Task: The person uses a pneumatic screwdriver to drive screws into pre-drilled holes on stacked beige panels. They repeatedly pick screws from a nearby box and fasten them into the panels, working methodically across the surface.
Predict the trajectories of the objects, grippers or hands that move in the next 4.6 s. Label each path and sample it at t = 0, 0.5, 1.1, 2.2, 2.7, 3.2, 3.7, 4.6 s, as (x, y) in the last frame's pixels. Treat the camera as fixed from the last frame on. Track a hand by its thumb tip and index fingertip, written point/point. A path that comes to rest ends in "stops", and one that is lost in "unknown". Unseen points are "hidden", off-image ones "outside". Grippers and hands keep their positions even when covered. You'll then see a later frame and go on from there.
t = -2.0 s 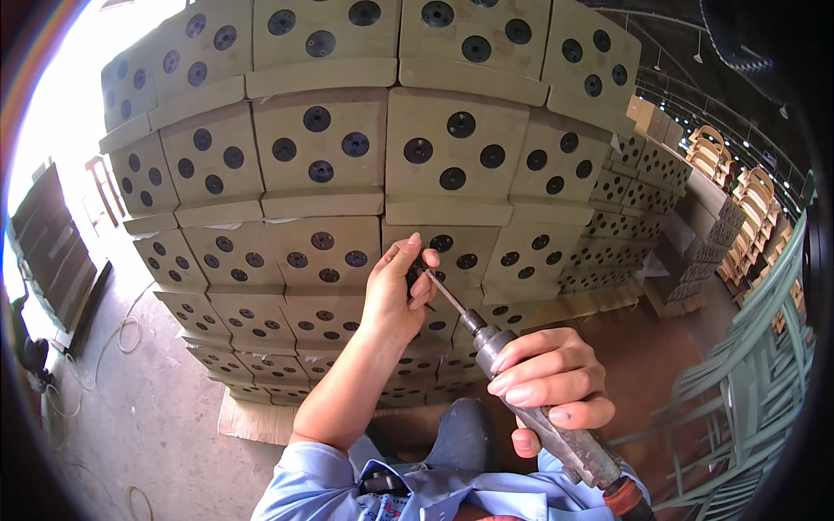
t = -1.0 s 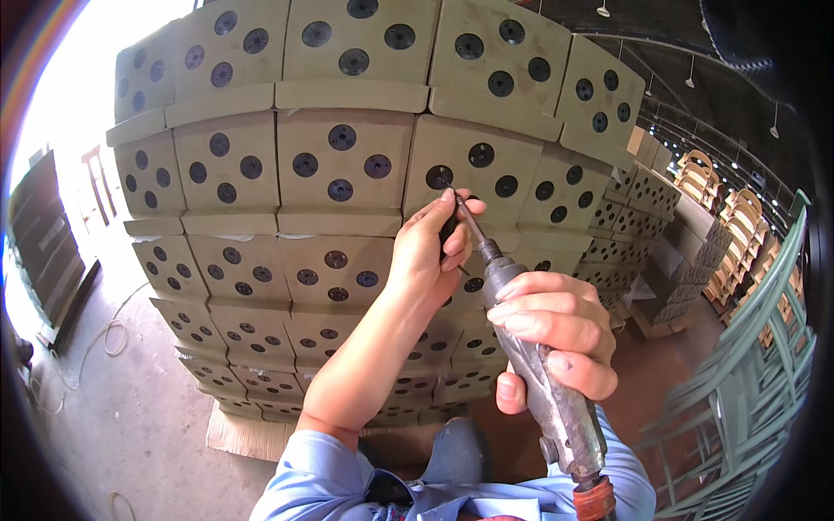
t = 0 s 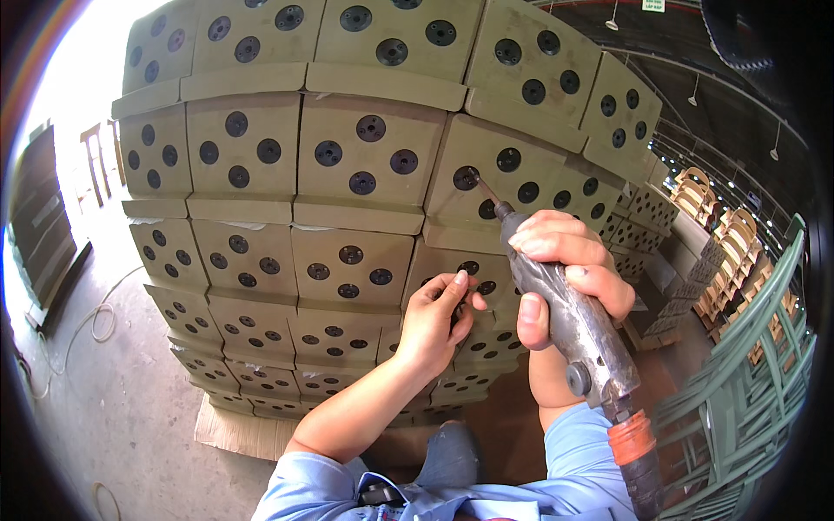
pneumatic screwdriver: (573, 319) (566, 312) (559, 303) (551, 308) (603, 357) (626, 438) (634, 420) (622, 320)
handful of black screws: (459, 313) (447, 324) (440, 329) (432, 343) (417, 317) (462, 313) (473, 307) (495, 215)
black screw: hidden hidden hidden hidden hidden (476, 285) (483, 283) (519, 171)
left hand: (459, 272)/(472, 284) (450, 283)/(464, 300) (435, 299)/(452, 308) (435, 304)/(449, 318) (404, 277)/(426, 288) (451, 266)/(473, 280) (465, 260)/(483, 278) (500, 175)/(518, 180)
right hand: (519, 294)/(564, 278) (513, 281)/(558, 265) (504, 282)/(566, 257) (496, 279)/(558, 255) (554, 341)/(628, 313) (610, 471)/(665, 436) (610, 447)/(664, 415) (570, 307)/(636, 286)

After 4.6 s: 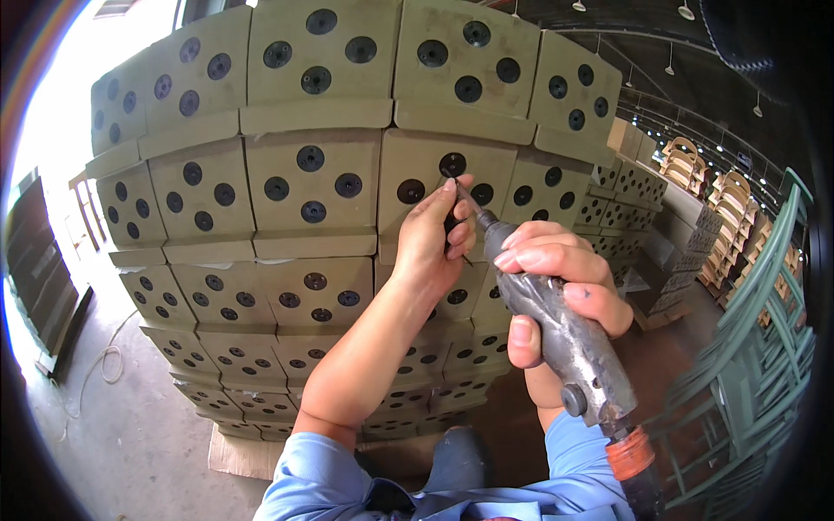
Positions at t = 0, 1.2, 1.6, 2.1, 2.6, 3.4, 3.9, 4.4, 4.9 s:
pneumatic screwdriver: (567, 332) (542, 280) (586, 418) (573, 383) (585, 420) (563, 448) (606, 408) (618, 317) (603, 282)
handful of black screws: (451, 224) (442, 363) (406, 405) (433, 437) (427, 425) (417, 380) (461, 308) (469, 223) (467, 285)
black screw: (453, 178) (421, 178) hidden hidden hidden hidden hidden hidden hidden
black screw: hidden hidden hidden hidden hidden (424, 360) (490, 278) (474, 165) (462, 163)
left hand: (449, 183)/(471, 184) (442, 337)/(453, 337) (406, 389)/(416, 388) (436, 424)/(440, 424) (428, 412)/(431, 406) (413, 343)/(419, 347) (460, 265)/(477, 270) (466, 173)/(483, 175) (469, 240)/(486, 238)
right hand: (506, 321)/(580, 292) (486, 260)/(546, 224) (520, 410)/(592, 381) (586, 394)/(627, 370) (580, 433)/(616, 396) (534, 470)/(577, 438) (573, 433)/(637, 400) (562, 310)/(643, 276) (541, 260)/(611, 227)

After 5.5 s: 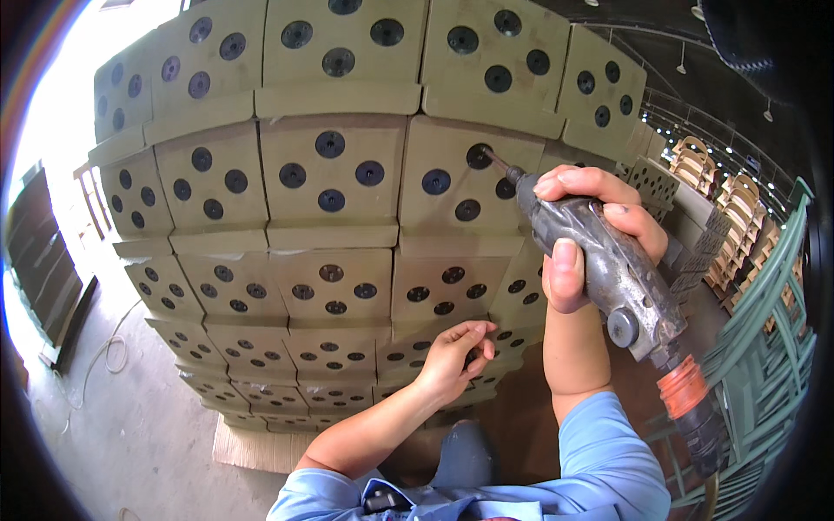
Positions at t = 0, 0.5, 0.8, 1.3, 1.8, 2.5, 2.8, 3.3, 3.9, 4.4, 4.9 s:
pneumatic screwdriver: (606, 267) (658, 383) (617, 432) (566, 479) (557, 495) outside outside outside (553, 515) stops
handful of black screws: (472, 357) (439, 435) (428, 456) (446, 456) (466, 456) (512, 491) (511, 501) hidden hidden hidden hidden
left hand: (479, 328)/(492, 330) (443, 418)/(453, 418) (434, 439)/(441, 441) (459, 441)/(463, 444) (478, 448)/(481, 452) (526, 482)/(526, 488) (527, 493)/(521, 496) (526, 462)/(521, 466) (428, 428)/(426, 429) (395, 435)/(391, 431) (403, 466)/(397, 461)
right hand: (560, 248)/(630, 217) (673, 393)/(684, 358) (629, 426)/(626, 418) (573, 480)/(566, 474) (565, 493)/(554, 488) outside outside outside (521, 516)/outside outside outside

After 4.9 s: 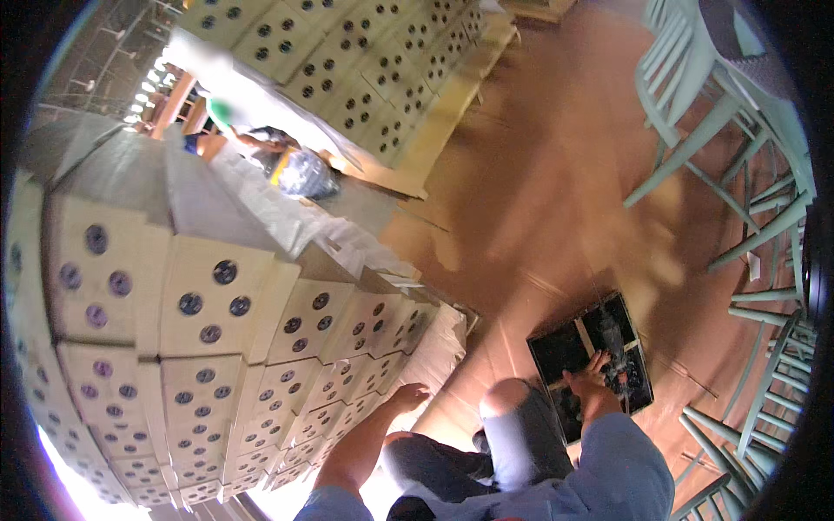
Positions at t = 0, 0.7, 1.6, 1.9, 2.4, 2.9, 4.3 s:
pneumatic screwdriver: (612, 339) (612, 339) (612, 339) (612, 339) (612, 339) (559, 396) (579, 463)
black divided screw box: (588, 365) (588, 365) (588, 365) (588, 365) (591, 375) (546, 415) (504, 448)
yellow air hose: hidden hidden outside outside (558, 515) outside outside
left hand: (427, 398)/(425, 392) (458, 447)/(458, 446) (436, 471)/(435, 474) (493, 464)/(488, 469) (557, 404)/(547, 406) (507, 437)/(503, 441) (468, 480)/(462, 482)
right hand: (563, 378)/(600, 354) (558, 443)/(568, 446) outside outside outside outside (578, 464)/(588, 458)

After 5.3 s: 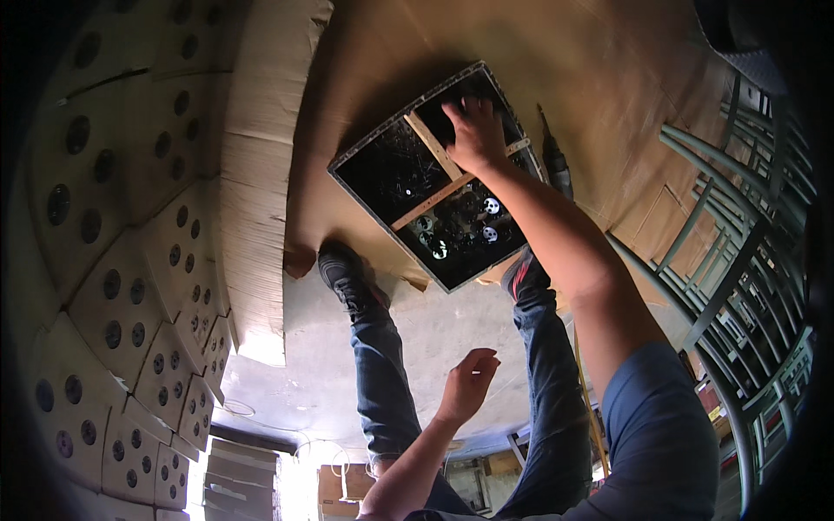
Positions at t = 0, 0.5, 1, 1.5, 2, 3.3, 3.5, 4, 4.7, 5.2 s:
left hand: (493, 364)/(492, 354) (503, 356)/(503, 347) (511, 354)/(510, 348) (512, 353)/(512, 347) (512, 351)/(513, 347) (510, 352)/(514, 348) (509, 345)/(513, 341) stops
right hand: (454, 143)/(447, 103) (459, 143)/(441, 107) (457, 144)/(442, 107) (455, 144)/(441, 107) (456, 140)/(450, 112) (449, 135)/(474, 115) (448, 119)/(483, 100) (443, 106)/(459, 83) (450, 127)/(460, 101) (451, 130)/(434, 103)

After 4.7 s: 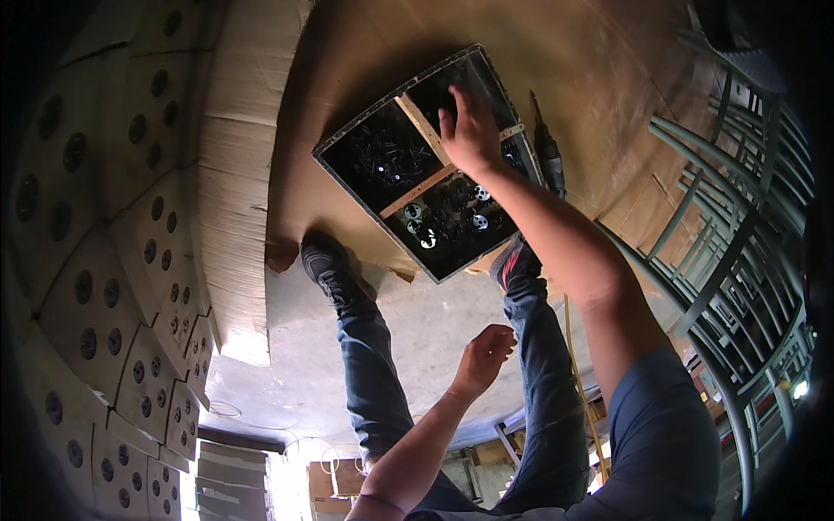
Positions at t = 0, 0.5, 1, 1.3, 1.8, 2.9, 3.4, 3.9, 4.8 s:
small bunch of black screws: hidden hidden hidden hidden hidden (475, 106) (386, 174) hidden hidden
right hand: (444, 111)/(455, 86) (444, 114)/(428, 86) (459, 144)/(436, 112) (458, 146)/(435, 113) (455, 143)/(432, 111) (465, 114)/(468, 98) (384, 187)/(382, 165) (415, 154)/(422, 124) (448, 130)/(428, 110)

